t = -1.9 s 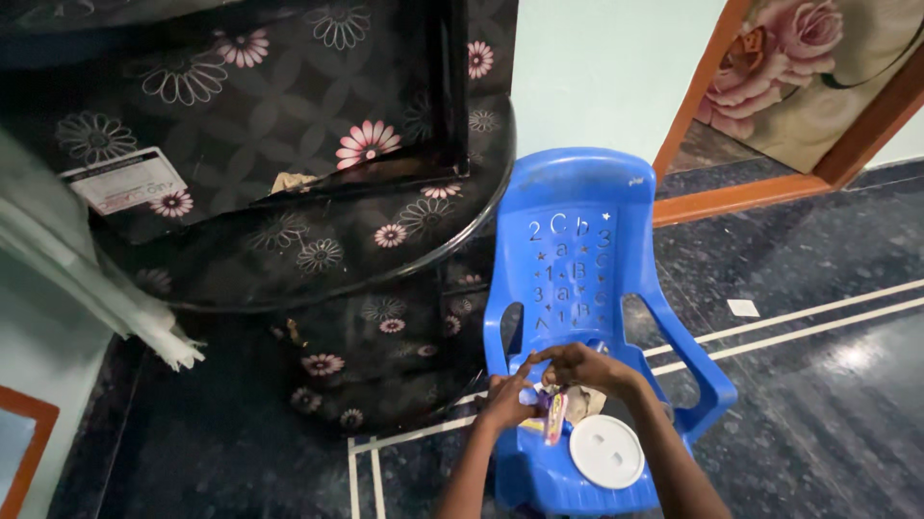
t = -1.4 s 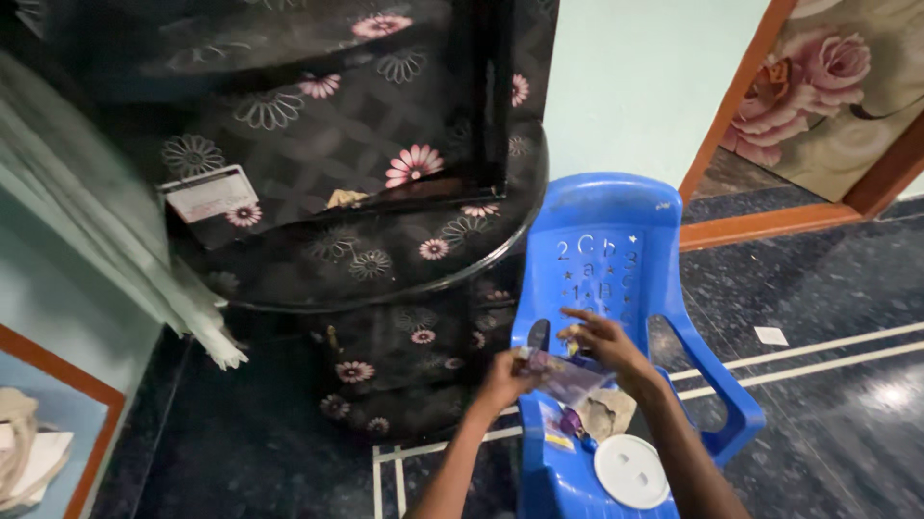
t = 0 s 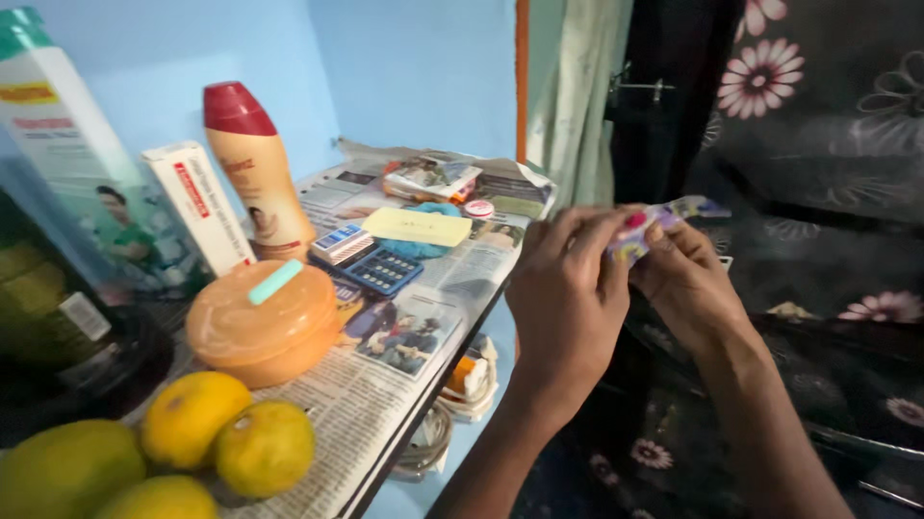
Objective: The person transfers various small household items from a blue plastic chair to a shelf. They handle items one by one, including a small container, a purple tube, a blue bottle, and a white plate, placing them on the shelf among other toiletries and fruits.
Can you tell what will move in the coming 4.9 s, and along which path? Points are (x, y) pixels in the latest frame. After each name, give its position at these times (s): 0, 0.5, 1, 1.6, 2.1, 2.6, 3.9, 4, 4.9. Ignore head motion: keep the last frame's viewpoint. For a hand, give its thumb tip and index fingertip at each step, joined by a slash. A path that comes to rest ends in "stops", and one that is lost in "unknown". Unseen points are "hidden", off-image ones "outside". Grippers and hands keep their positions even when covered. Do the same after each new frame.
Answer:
pink and blue plastic packet: (658, 226) (556, 95) (387, 54) (334, 112) (332, 140) (320, 132) (307, 142) stops
left hand: (620, 248)/(631, 210) (530, 64)/(515, 20) (398, 72)/(377, 62) (320, 130)/(322, 122) (303, 136)/(301, 130) (301, 138)/(297, 134) (376, 162)/(363, 160) (384, 156)/(369, 151) (483, 116)/(453, 91)
right hand: (657, 226)/(629, 221) (537, 158)/(535, 147) (424, 103)/(429, 100) (405, 164)/(400, 160) (412, 169)/(410, 142) (421, 170)/(421, 141) (418, 170)/(418, 143) (420, 170)/(418, 141) (472, 120)/(443, 105)

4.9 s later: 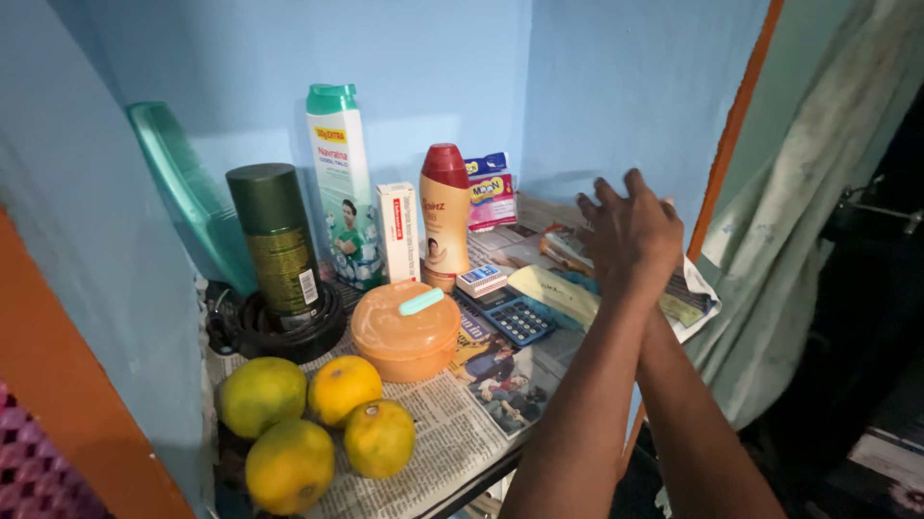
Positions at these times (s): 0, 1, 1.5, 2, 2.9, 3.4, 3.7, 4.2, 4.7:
left hand: (667, 212)/(640, 180) (584, 215)/(591, 209) (592, 227)/(586, 226) (595, 222)/(596, 231) (711, 210)/(692, 172) outside outside outside outside
right hand: (653, 209)/(624, 189) (647, 202)/(641, 194) (670, 292)/(689, 269) (664, 284)/(687, 255) (910, 421)/outside outside outside outside outside

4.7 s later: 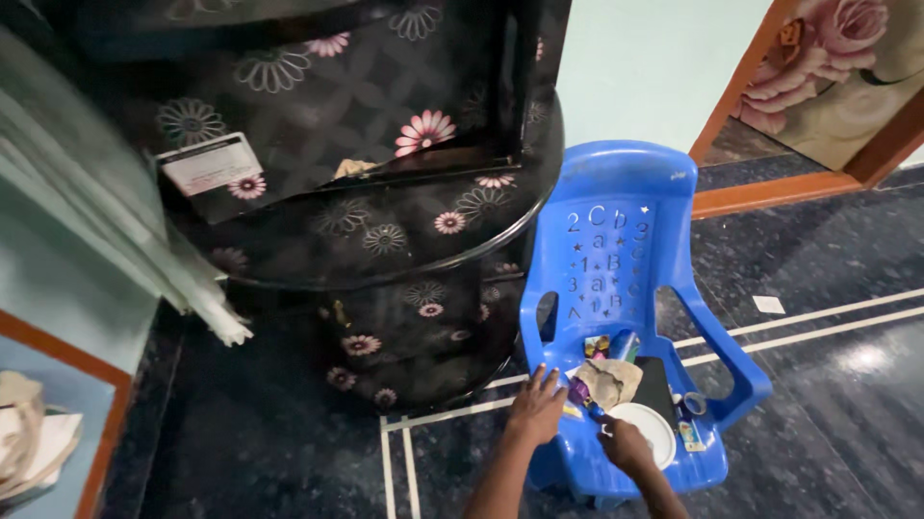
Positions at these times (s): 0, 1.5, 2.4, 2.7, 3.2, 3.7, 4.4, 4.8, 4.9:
purple Moov spray can: (580, 391) (586, 335) outside hidden outside hidden outside outside outside
left hand: (552, 420)/(562, 388) (577, 411)/(543, 341) unknown
right hand: (595, 431)/(593, 412) (603, 298)/(600, 293) outside unknown

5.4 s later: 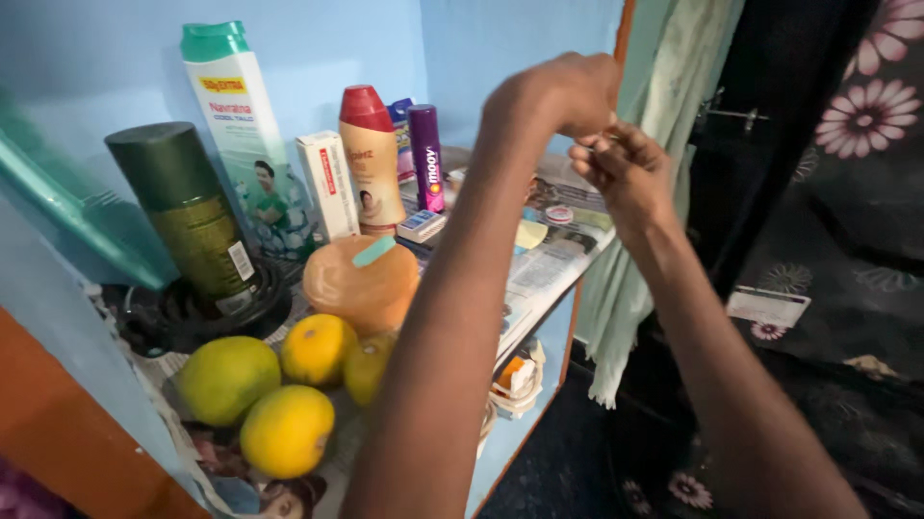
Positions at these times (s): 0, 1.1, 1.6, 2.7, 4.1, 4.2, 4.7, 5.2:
blue hair oil bottle: outside outside outside outside outside outside outside (686, 95)
left hand: (590, 117)/(588, 100) outside outside outside outside outside outside (682, 113)/(674, 28)
right hand: (600, 141)/(597, 123) outside outside outside outside outside outside (671, 152)/(726, 59)

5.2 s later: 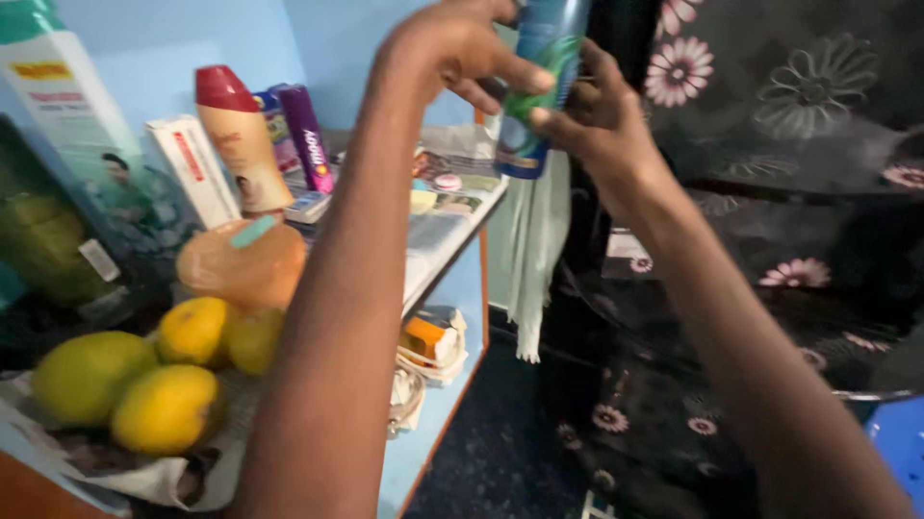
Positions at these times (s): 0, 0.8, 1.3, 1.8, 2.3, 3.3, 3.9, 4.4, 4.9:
blue hair oil bottle: (541, 72) (349, 55) (294, 78) (273, 102) (226, 84) (163, 108) (154, 117) stops
left hand: (543, 88)/(529, 16) (258, 38)/(259, 15) (261, 46)/outside (271, 40)/(268, 26) (194, 32)/(190, 16) (133, 27)/outside unknown
right hand: (536, 122)/(570, 41) (340, 105)/(356, 66) (312, 135)/(300, 91) (320, 147)/(295, 106) (318, 143)/(302, 103) (257, 115)/(258, 59) (313, 80)/(307, 41) (498, 137)/(498, 128) (766, 239)/(762, 223)

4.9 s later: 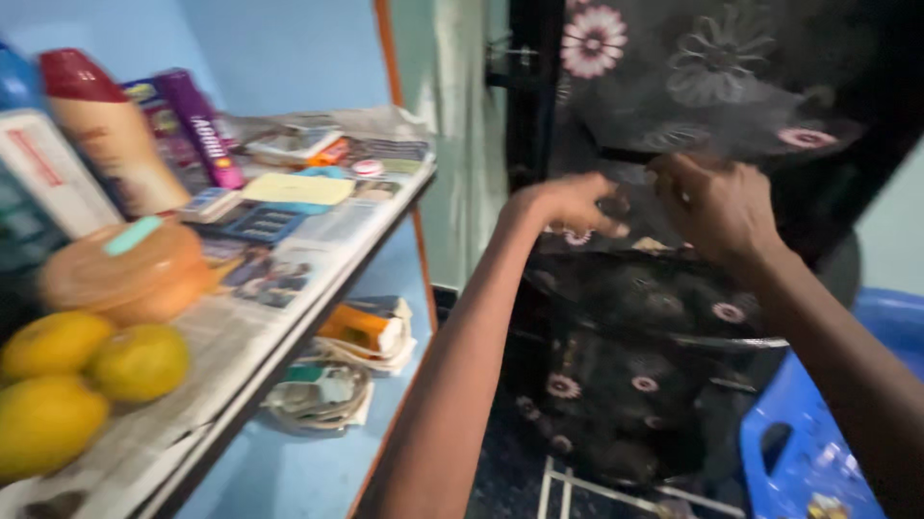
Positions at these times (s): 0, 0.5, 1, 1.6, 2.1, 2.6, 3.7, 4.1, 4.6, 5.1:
small blue tape roll: hidden hidden hidden outside outside outside (776, 352) (630, 258) (417, 170) (362, 152)
left hand: (623, 238)/(621, 211) (756, 429)/(757, 411) outside outside outside outside (806, 373)/(795, 331) (632, 282)/(634, 238) (421, 222)/(389, 162) (328, 194)/(333, 201)
right hand: (659, 185)/(656, 170) (828, 355)/(820, 344) outside outside outside outside (790, 350)/(753, 355) (630, 267)/(614, 255) (422, 194)/(425, 150) (370, 178)/(370, 133)

